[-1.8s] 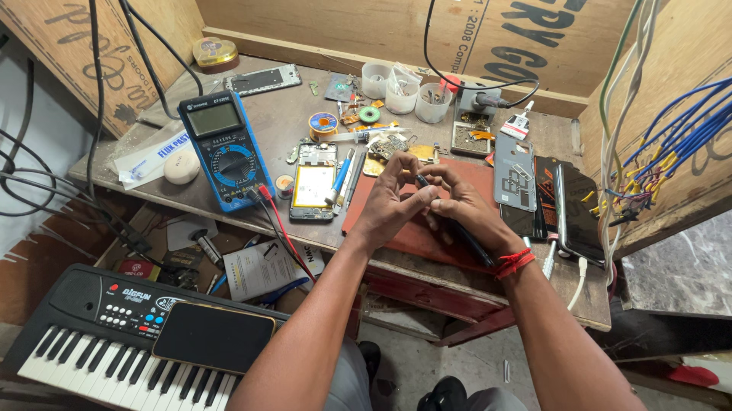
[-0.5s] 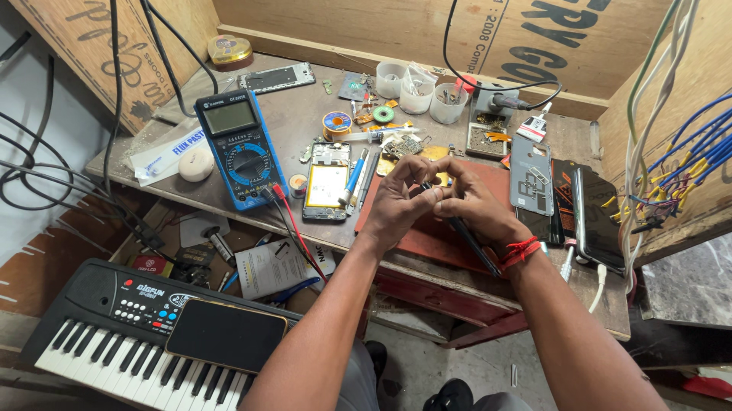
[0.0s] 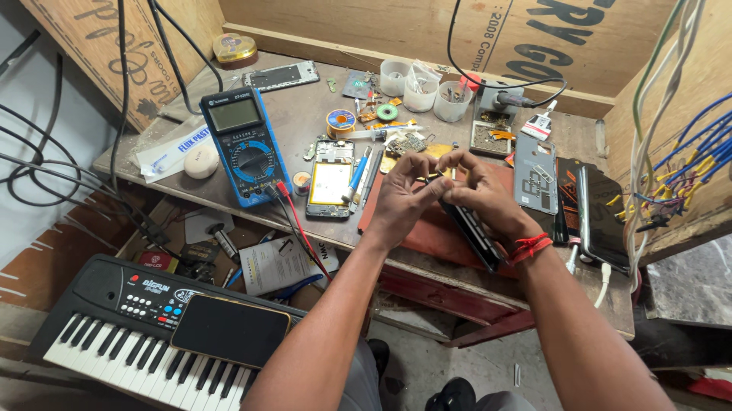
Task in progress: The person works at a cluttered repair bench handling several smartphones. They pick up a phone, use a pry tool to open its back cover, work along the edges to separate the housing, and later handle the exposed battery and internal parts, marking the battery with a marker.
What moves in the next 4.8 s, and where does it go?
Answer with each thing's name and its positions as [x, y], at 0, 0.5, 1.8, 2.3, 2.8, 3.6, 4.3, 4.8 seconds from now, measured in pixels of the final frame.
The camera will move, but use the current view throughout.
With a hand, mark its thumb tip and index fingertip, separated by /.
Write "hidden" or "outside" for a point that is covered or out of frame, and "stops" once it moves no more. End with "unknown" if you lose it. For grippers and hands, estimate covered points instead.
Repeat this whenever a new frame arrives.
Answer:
smartphone body with white battery: [471, 228] [472, 198] [481, 200] [476, 197] [454, 203] [434, 222] stops
black phone back cover: [463, 229] [464, 199] [444, 192] [412, 172] [398, 169] [396, 149] [402, 142] [475, 133]
left hand: [446, 183]/[428, 176] [449, 180]/[443, 157] [434, 187]/[438, 149] [400, 168]/[402, 136] [383, 163]/[388, 133] [372, 155]/[374, 144] [385, 157]/[376, 136] [392, 162]/[394, 153]
right hand: [445, 195]/[440, 169] [466, 162]/[472, 147] [507, 162]/[486, 149] [504, 165]/[475, 138] [477, 172]/[462, 143] [447, 170]/[449, 147] [410, 193]/[429, 146] [495, 153]/[507, 109]

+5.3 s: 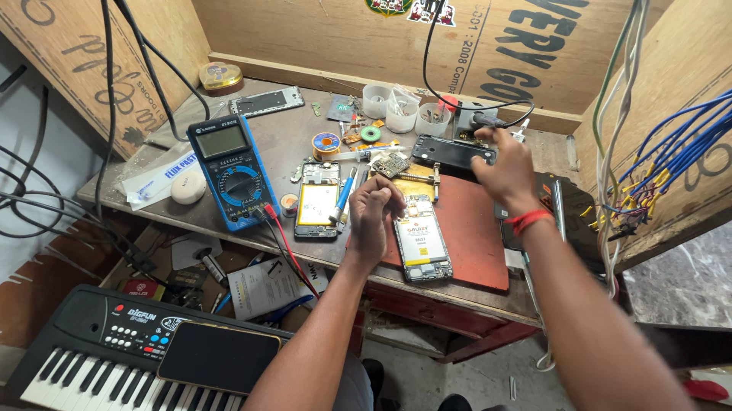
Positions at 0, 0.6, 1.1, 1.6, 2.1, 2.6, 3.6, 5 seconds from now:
left hand: [385, 193]/[394, 203] [396, 189]/[388, 183] [416, 209]/[393, 183] [389, 197]/[386, 176] [378, 197]/[378, 177] stops
right hand: [476, 156]/[479, 133] [412, 299]/[429, 201] [425, 286]/[438, 199] [424, 287]/[436, 198] [414, 287]/[430, 199] [421, 278]/[440, 208] [540, 283]/[551, 284] [538, 301]/[537, 287]

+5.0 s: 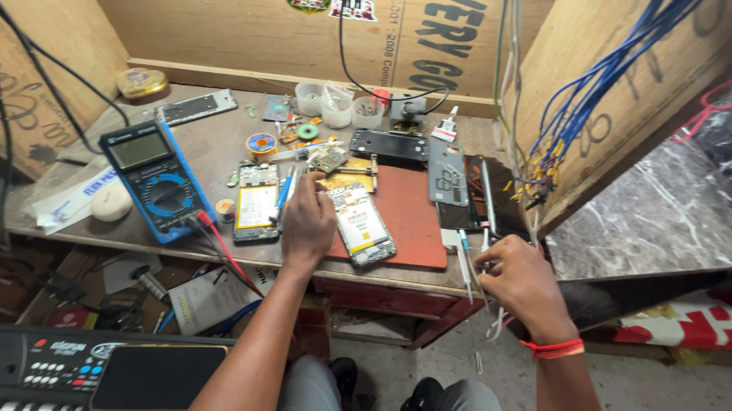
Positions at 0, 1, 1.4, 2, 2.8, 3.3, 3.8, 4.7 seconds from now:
silver screwdriver with pink cap: [485, 245] [504, 255] [497, 256] [601, 275] [457, 233] [424, 180] [421, 197] [415, 198]
left hand: [320, 192]/[319, 175] [325, 191]/[322, 175] [326, 191]/[323, 174] [325, 191]/[324, 175] [317, 191]/[320, 172] [330, 195]/[336, 184] [356, 213]/[345, 201] [357, 212]/[347, 197]
right hand: [481, 275]/[480, 262] [535, 256]/[542, 246] [523, 237]/[530, 226] [589, 261]/[584, 255] [466, 200]/[471, 173] [427, 182]/[423, 160] [405, 174]/[396, 187] [396, 175]/[389, 188]

